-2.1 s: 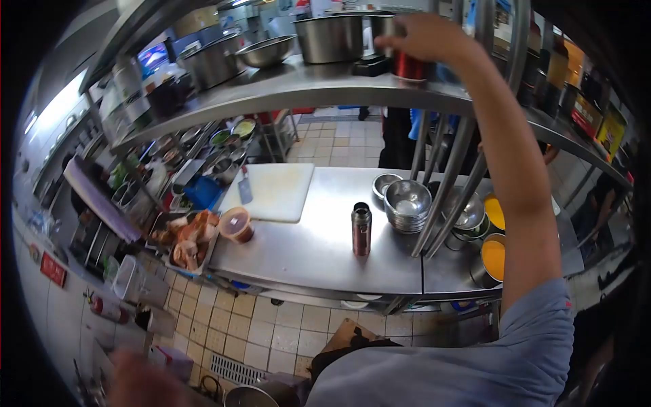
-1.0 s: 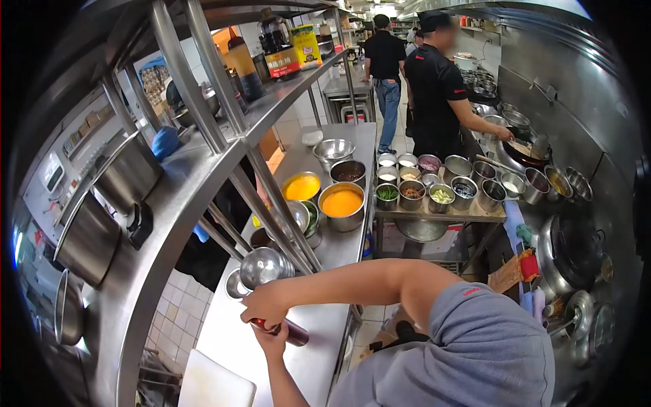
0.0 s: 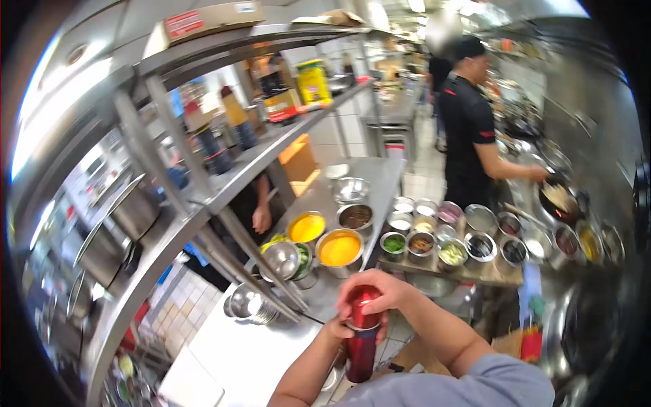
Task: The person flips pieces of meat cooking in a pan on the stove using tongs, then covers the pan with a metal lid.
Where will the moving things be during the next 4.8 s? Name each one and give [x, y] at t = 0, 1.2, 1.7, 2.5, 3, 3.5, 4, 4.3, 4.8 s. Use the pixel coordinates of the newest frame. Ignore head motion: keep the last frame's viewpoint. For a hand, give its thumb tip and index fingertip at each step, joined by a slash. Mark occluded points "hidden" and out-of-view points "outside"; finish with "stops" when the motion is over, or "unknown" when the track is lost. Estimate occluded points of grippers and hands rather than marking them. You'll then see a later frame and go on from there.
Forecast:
red thermos cap: [364, 303] [105, 151] hidden hidden hidden hidden hidden hidden hidden
red thermos bottle: [361, 351] [145, 212] hidden hidden hidden hidden hidden hidden hidden
left hand: [353, 336]/[382, 314] [130, 163]/[99, 165] [398, 361]/[401, 355] [388, 314]/[389, 314] [368, 306]/[366, 301] [364, 313]/[363, 307] [368, 304]/[366, 300] [370, 303]/[366, 299] [360, 311]/[358, 306]
right hand: [362, 311]/[344, 297] [456, 290]/[454, 282] [414, 314]/[414, 308] [437, 388]/[436, 391] outside outside outside outside outside

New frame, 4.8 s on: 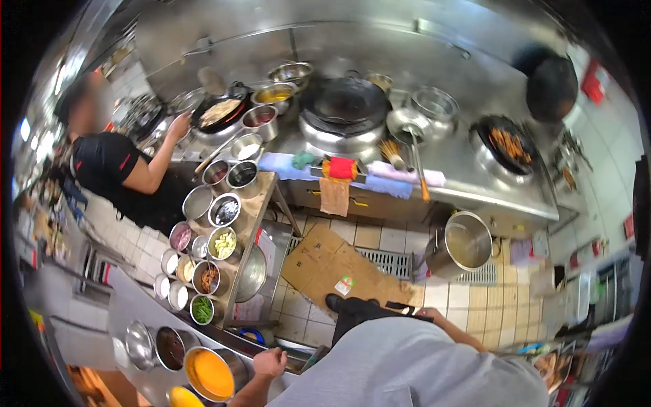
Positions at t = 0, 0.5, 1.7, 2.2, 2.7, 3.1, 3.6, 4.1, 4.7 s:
right hand: [416, 316]/[414, 317] [411, 316]/[412, 315] [405, 301]/[406, 303] stops

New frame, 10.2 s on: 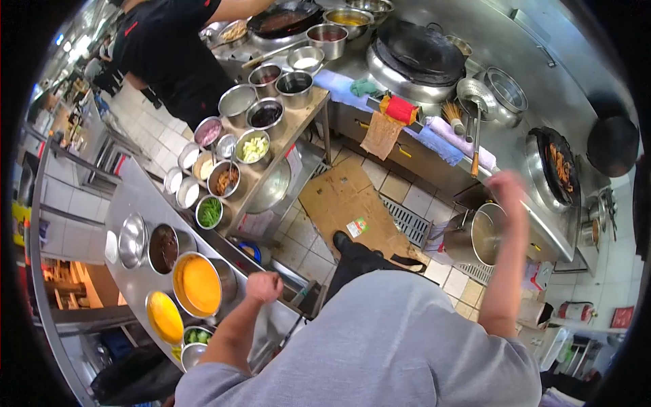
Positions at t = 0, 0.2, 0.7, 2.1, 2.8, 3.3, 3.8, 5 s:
left hand: [280, 281]/[274, 283] [279, 281]/[274, 282] [279, 280]/[273, 282] [278, 273]/[273, 277] [325, 207]/[320, 209] [345, 167]/[341, 166] [361, 183]/[356, 184] [559, 230]/[561, 220]

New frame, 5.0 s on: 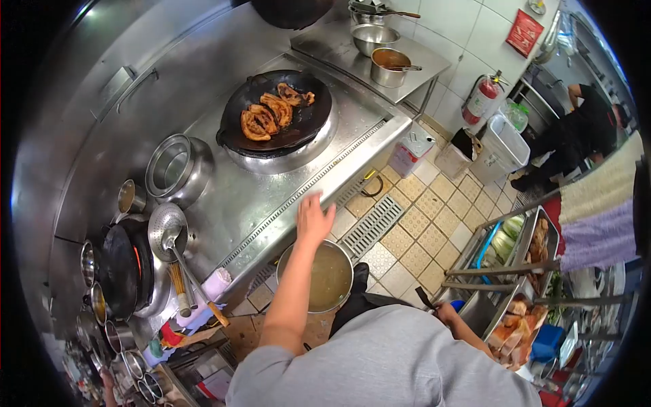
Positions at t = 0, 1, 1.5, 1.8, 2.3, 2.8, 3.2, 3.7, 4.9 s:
black wok with meat slices: [277, 112] [285, 106] stops
left hand: [332, 208]/[320, 194] [312, 134]/[305, 144] [292, 144]/[288, 137] [292, 151]/[286, 143] [341, 162]/[335, 170] [330, 151]/[326, 153] [335, 151]/[331, 153] stops
right hand: [434, 313]/[431, 309] [449, 194]/[445, 195] [429, 189]/[424, 188] [417, 178]/[413, 179] [413, 189]/[411, 191] stops

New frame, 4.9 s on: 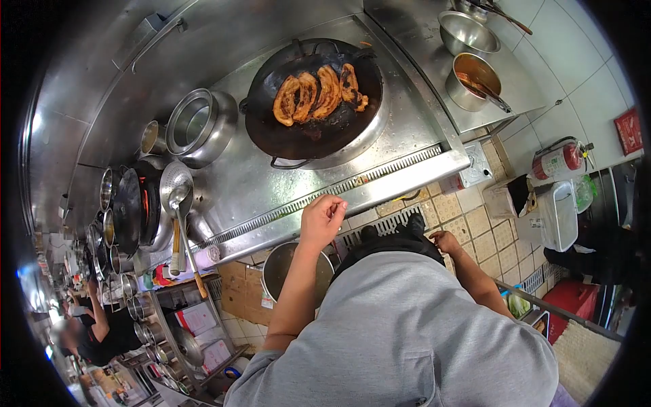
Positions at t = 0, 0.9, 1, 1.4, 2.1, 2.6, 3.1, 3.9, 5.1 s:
metal tongs: [491, 96] [491, 96] [491, 96] [491, 96] [491, 96] [491, 96] [491, 96] [491, 96] [348, 104]
right hand: [436, 239]/[430, 239] [437, 240]/[431, 239] [436, 239]/[430, 238] [438, 239]/[431, 237] [436, 242]/[431, 238] [441, 245]/[436, 240] [442, 245]/[437, 240] [470, 182]/[468, 182] [377, 94]/[371, 89]

